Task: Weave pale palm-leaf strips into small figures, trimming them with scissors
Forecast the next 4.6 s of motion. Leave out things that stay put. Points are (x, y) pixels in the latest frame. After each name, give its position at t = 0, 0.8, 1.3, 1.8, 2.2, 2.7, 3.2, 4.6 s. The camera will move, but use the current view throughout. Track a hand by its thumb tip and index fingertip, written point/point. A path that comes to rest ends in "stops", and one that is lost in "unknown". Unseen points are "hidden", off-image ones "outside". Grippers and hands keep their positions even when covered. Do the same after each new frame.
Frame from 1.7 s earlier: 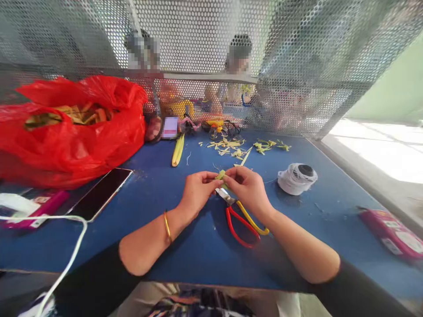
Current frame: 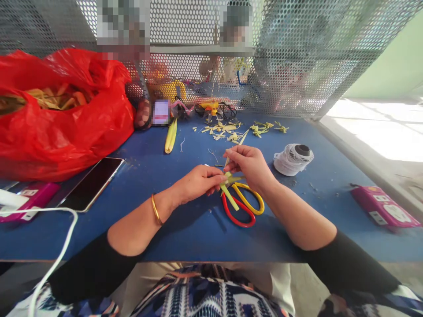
woven palm-leaf strip figure: (227, 180) (218, 165) (212, 163) (208, 158) (207, 158) (208, 159) (216, 169) (216, 175)
left hand: (232, 180)/(220, 191) (227, 165)/(217, 176) (223, 161)/(214, 169) (218, 153)/(214, 160) (208, 151)/(210, 159) (219, 159)/(212, 162) (230, 173)/(220, 179) (224, 164)/(227, 177)
right hand: (222, 151)/(225, 159) (225, 156)/(223, 161) (205, 182)/(205, 185) (204, 193)/(206, 200) (218, 158)/(218, 162) (216, 156)/(219, 168) (220, 153)/(226, 161) (220, 149)/(224, 161)

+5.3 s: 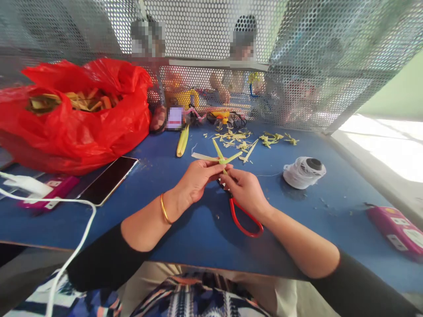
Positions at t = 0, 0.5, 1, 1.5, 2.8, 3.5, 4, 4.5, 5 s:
woven palm-leaf strip figure: (223, 162) (219, 159) (219, 162) (223, 172) (228, 178) (218, 160) (220, 164) (226, 173) (235, 167)
left hand: (233, 166)/(229, 166) (227, 159)/(225, 161) (226, 166)/(223, 166) (229, 165)/(229, 174) (239, 176)/(232, 181) (225, 159)/(224, 164) (226, 162)/(224, 167) (232, 170)/(230, 173) (218, 154)/(224, 158)
right hand: (220, 175)/(226, 189) (226, 171)/(227, 185) (227, 172)/(236, 187) (232, 158)/(233, 169) (232, 162)/(235, 170) (232, 168)/(225, 165) (223, 183)/(214, 187) (231, 161)/(233, 167) (244, 151)/(242, 160)

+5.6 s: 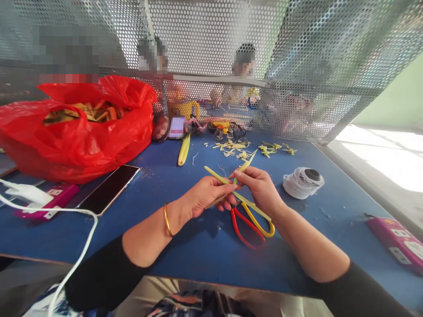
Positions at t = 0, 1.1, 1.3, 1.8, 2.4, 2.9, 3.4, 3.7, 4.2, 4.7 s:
woven palm-leaf strip figure: (234, 187) (233, 190) (224, 179) (226, 178) (226, 176) (226, 176) (222, 173) (231, 178) (228, 175) (224, 172)
left hand: (241, 186)/(241, 193) (235, 191)/(236, 202) (226, 180)/(229, 186) (230, 175)/(234, 181) (232, 181)/(234, 177) (234, 181)/(232, 180) (225, 177)/(220, 174) (236, 186)/(234, 183) (236, 179)/(230, 179) (230, 176)/(225, 175)
right hand: (234, 173)/(233, 179) (233, 178)/(235, 183) (232, 181)/(230, 185) (234, 178)/(231, 186) (232, 180)/(230, 185) (230, 180)/(232, 183) (228, 184)/(219, 183) (232, 175)/(235, 183) (232, 173)/(233, 177) (225, 183)/(228, 188)

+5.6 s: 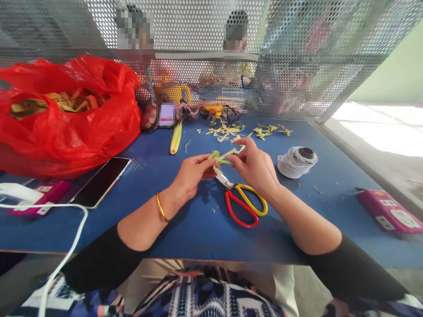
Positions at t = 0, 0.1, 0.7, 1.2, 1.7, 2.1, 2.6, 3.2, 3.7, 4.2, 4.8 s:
woven palm-leaf strip figure: (219, 158) (217, 157) (221, 162) (220, 163) (221, 163) (221, 164) (217, 157) (216, 157) (225, 166) (224, 171) (225, 172)
left hand: (222, 159)/(220, 159) (219, 157)/(217, 158) (227, 162)/(220, 163) (227, 162)/(221, 164) (223, 166)/(221, 165) (220, 170)/(223, 167) (220, 159)/(218, 158) (220, 160)/(220, 159) (232, 171)/(229, 171) (236, 180)/(231, 187) (234, 175)/(231, 181)
right hand: (229, 157)/(232, 147) (226, 160)/(224, 152) (221, 157)/(226, 162) (222, 167)/(227, 172) (222, 165)/(226, 171) (220, 167)/(227, 168) (221, 161)/(228, 158) (220, 161)/(223, 159) (222, 161)/(225, 165) (220, 166)/(226, 169) (221, 157)/(226, 165)

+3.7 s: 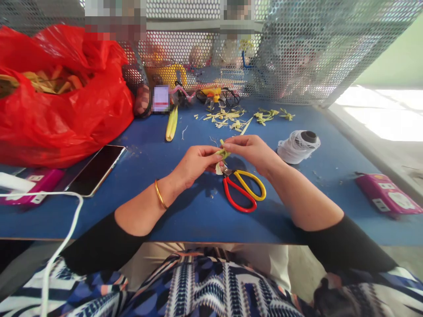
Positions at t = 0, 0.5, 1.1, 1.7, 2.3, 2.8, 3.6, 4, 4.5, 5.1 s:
woven palm-leaf strip figure: (223, 151) (223, 157) (224, 157) (217, 144) (213, 142) (211, 141) (212, 146) (211, 148) (214, 154) (213, 146)
left hand: (231, 156)/(228, 157) (235, 165)/(230, 173) (234, 160)/(230, 167) (221, 144)/(223, 150) (223, 149)/(223, 147) (218, 145)/(218, 144) (218, 144)/(216, 149) (219, 142)/(218, 151) (220, 144)/(222, 157) (217, 142)/(222, 146)
right hand: (220, 147)/(223, 151) (218, 151)/(225, 154) (220, 142)/(225, 151) (233, 135)/(234, 141) (214, 156)/(215, 163) (216, 157)/(220, 165) (226, 154)/(232, 163) (214, 155)/(223, 165) (219, 140)/(227, 152) (234, 132)/(236, 138)

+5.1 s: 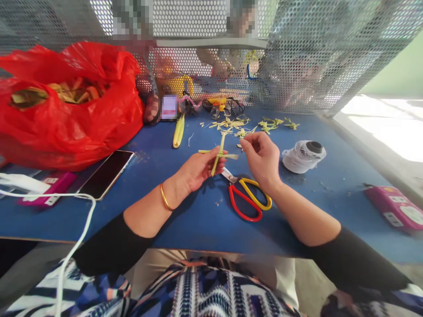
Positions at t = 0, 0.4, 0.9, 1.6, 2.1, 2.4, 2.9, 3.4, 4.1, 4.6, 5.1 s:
woven palm-leaf strip figure: (219, 154) (221, 151) (216, 148) (219, 154) (225, 166) (226, 173) (229, 170) (224, 165) (219, 149) stops
left hand: (223, 150)/(227, 154) (225, 155)/(229, 153) (219, 150)/(219, 150) (226, 151)/(219, 160) (232, 169)/(228, 175) (238, 175)/(234, 184) (242, 179)/(237, 187) (233, 163)/(232, 170) (227, 154)/(226, 148) (220, 150)/(226, 144) (223, 152)/(221, 151)
right hand: (239, 141)/(241, 147) (217, 164)/(219, 176) (225, 154)/(231, 165) (224, 150)/(228, 168) (226, 151)/(232, 160) (221, 161)/(222, 167) (225, 158)/(231, 165) (225, 151)/(228, 159) (219, 162)/(221, 172) (225, 162)/(228, 170) (224, 159)/(234, 169)

